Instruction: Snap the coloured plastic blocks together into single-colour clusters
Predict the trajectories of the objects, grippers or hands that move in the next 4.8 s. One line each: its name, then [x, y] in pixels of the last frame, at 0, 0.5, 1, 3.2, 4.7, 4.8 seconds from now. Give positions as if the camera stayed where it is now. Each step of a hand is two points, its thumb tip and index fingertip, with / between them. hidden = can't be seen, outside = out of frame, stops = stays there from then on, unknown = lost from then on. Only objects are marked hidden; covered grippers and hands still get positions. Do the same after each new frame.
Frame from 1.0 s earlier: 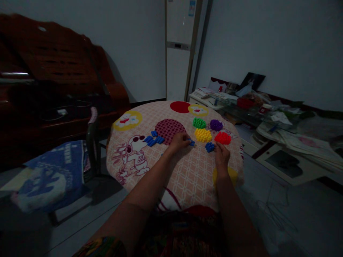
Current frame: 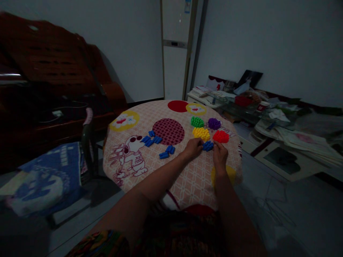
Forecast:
left hand: [201, 148]/[203, 146] [201, 147]/[203, 145] [169, 155]/[174, 148] [157, 133]/[155, 131] [199, 149]/[206, 144] [200, 152]/[207, 146]

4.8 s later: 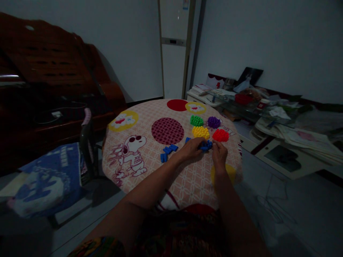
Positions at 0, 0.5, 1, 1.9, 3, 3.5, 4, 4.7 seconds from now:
left hand: [199, 151]/[207, 145] [203, 150]/[207, 144] [203, 152]/[202, 141] [181, 137]/[184, 136] [198, 147]/[198, 143] [197, 148]/[199, 143] [181, 140]/[182, 136] [192, 146]/[195, 144]

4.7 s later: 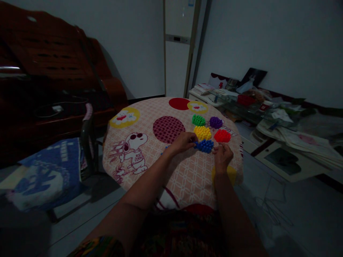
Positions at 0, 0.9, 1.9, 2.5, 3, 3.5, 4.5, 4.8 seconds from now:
blue plastic block: [165, 156] [165, 156] [165, 156] [165, 156] [165, 156] [165, 156] [165, 158] [182, 157]
left hand: [193, 146]/[197, 144] [202, 146]/[204, 142] [199, 144]/[201, 143] [218, 148]/[216, 145] [206, 147]/[205, 135] [206, 155]/[209, 139] [166, 157]/[167, 154] [184, 157]/[183, 154]
right hand: [220, 146]/[217, 144] [221, 146]/[217, 143] [222, 146]/[219, 144] [224, 147]/[220, 144] [217, 150]/[217, 146] [211, 153]/[212, 145] [217, 154]/[216, 149] [220, 151]/[219, 149]

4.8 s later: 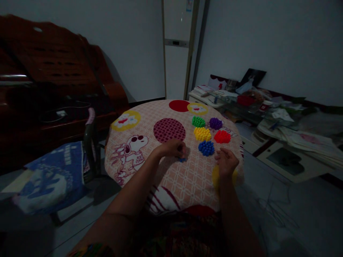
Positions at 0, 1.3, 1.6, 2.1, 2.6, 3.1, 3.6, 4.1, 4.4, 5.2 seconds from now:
blue block cluster: [206, 148] [210, 149] [213, 151] [165, 134] [159, 128] hidden hidden hidden hidden hidden
yellow block cluster: [202, 134] [202, 134] [201, 132] [175, 126] [177, 124] [171, 121] [173, 122] [171, 121] [171, 121] hidden
red block cluster: [222, 137] [222, 137] [218, 137] [189, 137] [183, 136] [183, 136] [183, 136] [183, 136] [179, 144] [177, 144]
green block cluster: [198, 122] [198, 122] [198, 122] [198, 122] [197, 125] [168, 135] [181, 136] [179, 135] [176, 134] hidden
purple block cluster: [216, 124] [216, 124] [216, 124] [216, 124] [208, 127] [174, 132] [177, 139] [181, 132] [182, 131] hidden
left hand: [184, 158]/[183, 155] [210, 155]/[210, 145] [211, 154]/[213, 144] [164, 130]/[167, 120] [177, 138]/[177, 131] [161, 126]/[163, 120] [167, 127]/[168, 123] [167, 144]/[168, 127] [165, 143]/[169, 128] [171, 147]/[169, 135]
right hand: [220, 152]/[219, 150] [230, 141]/[230, 140] [220, 130]/[219, 132] [187, 124]/[185, 124] [196, 118]/[198, 122] [172, 133]/[168, 123] [188, 128]/[186, 125] [205, 149]/[205, 137] [184, 149]/[181, 137] [191, 126]/[189, 123]

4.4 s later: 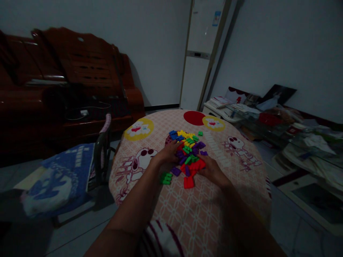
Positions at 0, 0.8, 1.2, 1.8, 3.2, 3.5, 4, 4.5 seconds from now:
red block cluster: [194, 170] [189, 164] [189, 164] [189, 164] hidden hidden hidden hidden
left hand: [177, 161]/[183, 143] [182, 166]/[181, 152] [176, 151]/[179, 138] [159, 156]/[167, 146] [191, 141]/[194, 137] [187, 137]/[190, 134] [194, 143]/[194, 139] [197, 140]/[198, 136]
right hand: [197, 171]/[194, 156] [206, 143]/[204, 140] [206, 144]/[203, 140] [206, 144]/[202, 141] [212, 139]/[212, 135] [214, 142]/[214, 139] [229, 137]/[223, 139] [214, 135]/[211, 135]

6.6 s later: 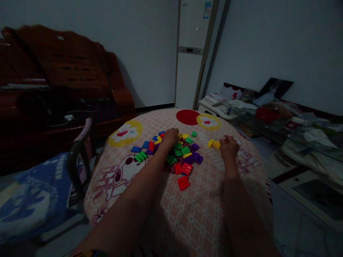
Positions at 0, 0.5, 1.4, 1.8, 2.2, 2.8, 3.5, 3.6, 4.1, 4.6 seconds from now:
left hand: [177, 136]/[179, 133] [185, 143]/[182, 139] [193, 137]/[194, 138] [185, 137]/[188, 135] [184, 138]/[187, 131] [186, 141]/[189, 136] [185, 133]/[187, 125] [174, 132]/[176, 124] [174, 137]/[173, 130] [176, 138]/[176, 132]
right hand: [220, 140]/[222, 136] [223, 138]/[223, 135] [215, 139]/[216, 140] [219, 146]/[219, 147] [219, 140]/[221, 142] [214, 138]/[213, 139] [218, 142]/[219, 143] [218, 146]/[217, 147] [215, 143]/[217, 142] [220, 137]/[220, 138]

